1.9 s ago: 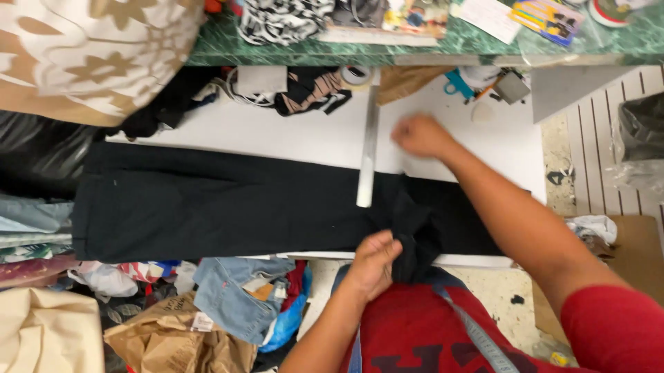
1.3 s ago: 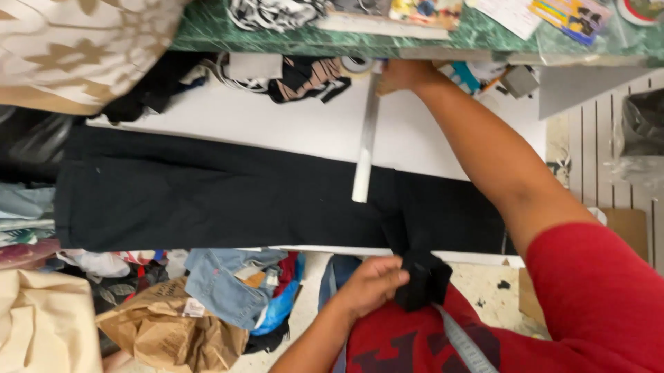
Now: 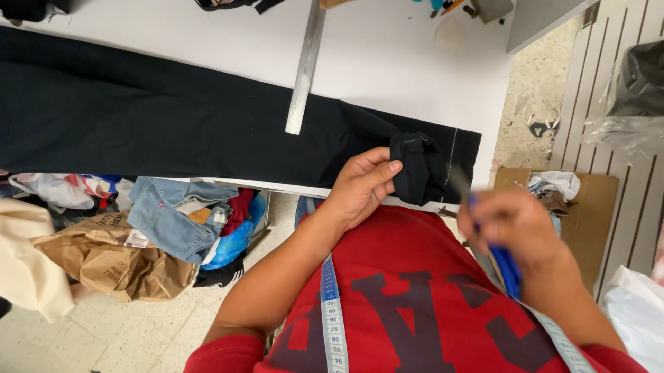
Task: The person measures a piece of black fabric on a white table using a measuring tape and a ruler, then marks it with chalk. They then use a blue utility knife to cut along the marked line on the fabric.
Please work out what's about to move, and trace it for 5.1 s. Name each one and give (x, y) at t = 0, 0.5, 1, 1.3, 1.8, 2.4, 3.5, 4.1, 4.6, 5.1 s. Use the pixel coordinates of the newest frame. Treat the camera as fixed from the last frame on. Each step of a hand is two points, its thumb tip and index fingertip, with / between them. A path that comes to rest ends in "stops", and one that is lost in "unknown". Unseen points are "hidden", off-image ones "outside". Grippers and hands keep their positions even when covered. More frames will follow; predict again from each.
black trousers: (213, 126) (220, 124) (225, 123) (229, 123) (236, 121) (234, 122) (222, 122) (234, 122) stops
blue utility knife: (494, 240) (510, 217) (506, 224) (487, 224) (493, 222) (496, 218) (518, 190) (537, 201) (531, 199) (479, 184)
left hand: (397, 163)/(407, 158) (400, 151)/(415, 149) (409, 149)/(425, 143) (408, 149)/(422, 144) (408, 148)/(421, 145) (410, 141)/(426, 142) (406, 130)/(416, 128) (449, 166)/(467, 124) (443, 176)/(462, 127) (419, 163)/(414, 135)
right hand: (496, 224)/(477, 215) (468, 182)/(449, 173) (448, 177)/(452, 164) (441, 171)/(443, 164) (444, 177)/(443, 172) (451, 175)/(456, 168) (446, 162)/(448, 158) (482, 168)/(480, 147) (483, 168)/(477, 153) (425, 149)/(445, 145)

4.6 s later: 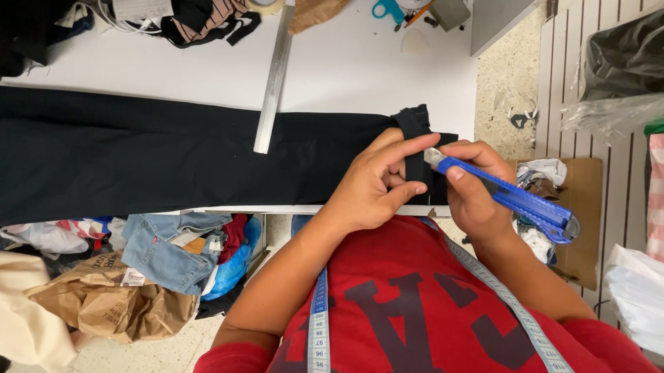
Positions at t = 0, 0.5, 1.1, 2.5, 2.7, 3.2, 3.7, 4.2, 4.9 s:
blue utility knife: (504, 196) (455, 186) (455, 183) (495, 236) (490, 235) (497, 242) (480, 232) (494, 196) (472, 207)
left hand: (417, 184)/(428, 137) (394, 173)/(386, 147) (384, 163)/(389, 183) (401, 173)/(417, 189) (399, 175)/(413, 194) (400, 183)/(405, 204) (399, 182)/(399, 202) (391, 179)/(386, 197) (379, 163)/(380, 190)
right hand: (456, 172)/(449, 158) (400, 159)/(418, 152) (398, 157)/(417, 154) (438, 197)/(449, 187) (434, 198)/(446, 191) (448, 205)/(455, 200) (428, 200)/(439, 198) (423, 166)/(437, 154) (392, 157)/(414, 165)

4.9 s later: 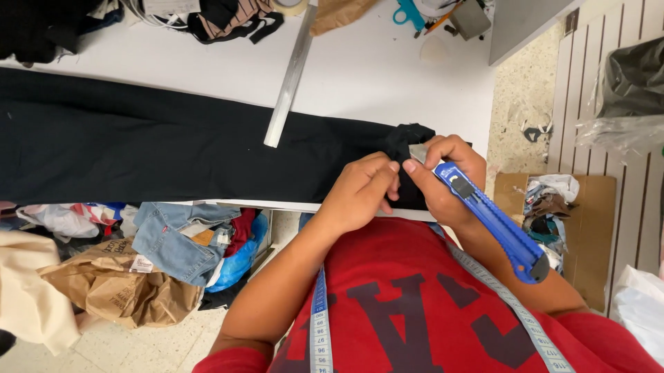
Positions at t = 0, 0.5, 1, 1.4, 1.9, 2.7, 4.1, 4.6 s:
blue utility knife: (486, 214) (475, 219) (455, 215) (526, 268) (510, 246) (527, 249) (503, 249) (508, 186)
left hand: (395, 166)/(394, 193) (398, 164)/(391, 188) (382, 169)/(385, 185) (386, 156)/(397, 180) (406, 168)/(416, 200) (417, 177)/(419, 212) (414, 180)/(417, 218) (409, 158)/(387, 160)
right hand: (407, 161)/(429, 170) (409, 163)/(423, 174) (408, 157)/(419, 170) (432, 208)/(422, 200) (437, 193)/(457, 191) (465, 203)/(485, 199) (448, 186)/(463, 187) (426, 148)/(443, 145)

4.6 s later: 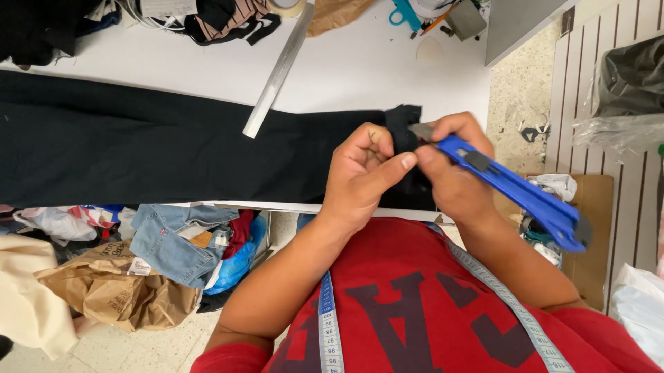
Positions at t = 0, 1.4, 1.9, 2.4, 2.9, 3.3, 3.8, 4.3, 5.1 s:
black trousers: (226, 152) (125, 153) (119, 161) (120, 167) (172, 169) (187, 170) (174, 170) (129, 163) (138, 154)
blue utility knife: (503, 184) (385, 253) (370, 282) (378, 277) (458, 254) (509, 261) (451, 227) (414, 316) (388, 248)
left hand: (405, 157)/(383, 159) (300, 156)/(319, 180) (304, 179)/(321, 211) (312, 179)/(327, 210) (380, 171)/(394, 201) (388, 196)/(398, 220) (321, 190)/(320, 217) (274, 186)/(295, 217) (284, 176)/(309, 209)
right hand: (422, 147)/(439, 144) (343, 192)/(338, 185) (343, 217)/(355, 221) (352, 215)/(363, 221) (408, 192)/(430, 201) (455, 206)/(454, 191) (355, 157)/(389, 162) (346, 253)/(328, 222) (352, 204)/(358, 196)

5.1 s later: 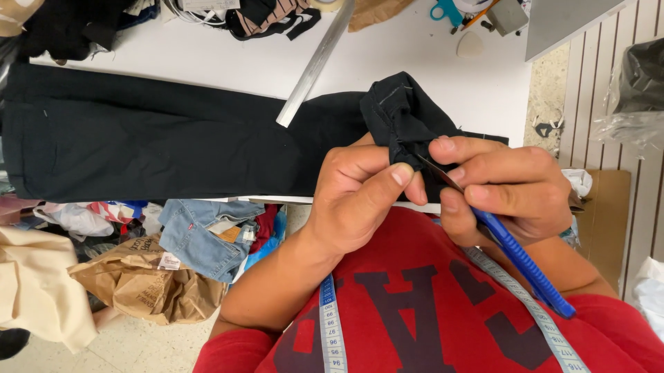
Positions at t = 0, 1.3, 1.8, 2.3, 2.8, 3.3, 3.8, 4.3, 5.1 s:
blue utility knife: (501, 236) (520, 233) (578, 199) (550, 197) (519, 204) (509, 234) (522, 215) (515, 224) (527, 237)
left hand: (408, 166)/(422, 199) (420, 173)/(425, 207) (406, 170)/(408, 204) (391, 158)/(401, 186) (398, 159)/(401, 190) (407, 142)/(414, 174) (427, 150)/(427, 188) (418, 159)/(414, 196) (409, 169)/(399, 201)
right hand: (450, 194)/(474, 186) (461, 188)/(483, 186) (537, 146)/(532, 137) (441, 155)/(478, 146) (427, 158)/(463, 152) (463, 205)/(449, 178) (467, 184)/(487, 174) (462, 187)/(481, 182) (474, 193)/(486, 190)

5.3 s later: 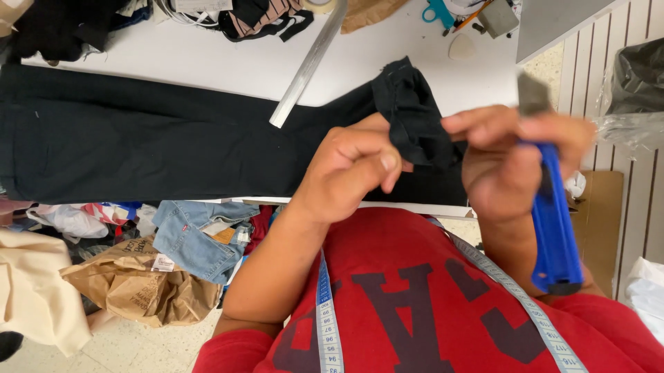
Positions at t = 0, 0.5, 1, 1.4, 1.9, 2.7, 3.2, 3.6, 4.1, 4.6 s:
blue utility knife: (550, 192) (492, 138) (473, 174) (497, 185) (512, 229) (515, 236) (516, 245) (480, 181) (493, 182) (493, 225)
left hand: (393, 154)/(388, 186) (414, 159)/(395, 131) (407, 135)/(387, 154) (395, 135)/(392, 165) (412, 155)/(415, 182) (400, 166)/(393, 197) (397, 176)/(382, 206) (396, 130)/(384, 154) (392, 130)/(394, 162) (402, 130)/(414, 153)
right hand: (500, 150)/(510, 131) (442, 75)/(466, 88) (402, 133)/(425, 123) (443, 141)/(456, 129) (457, 184)/(477, 174) (472, 196)/(486, 189) (459, 197)/(466, 193) (402, 130)/(430, 128) (420, 120)/(447, 126) (434, 174)/(425, 170)

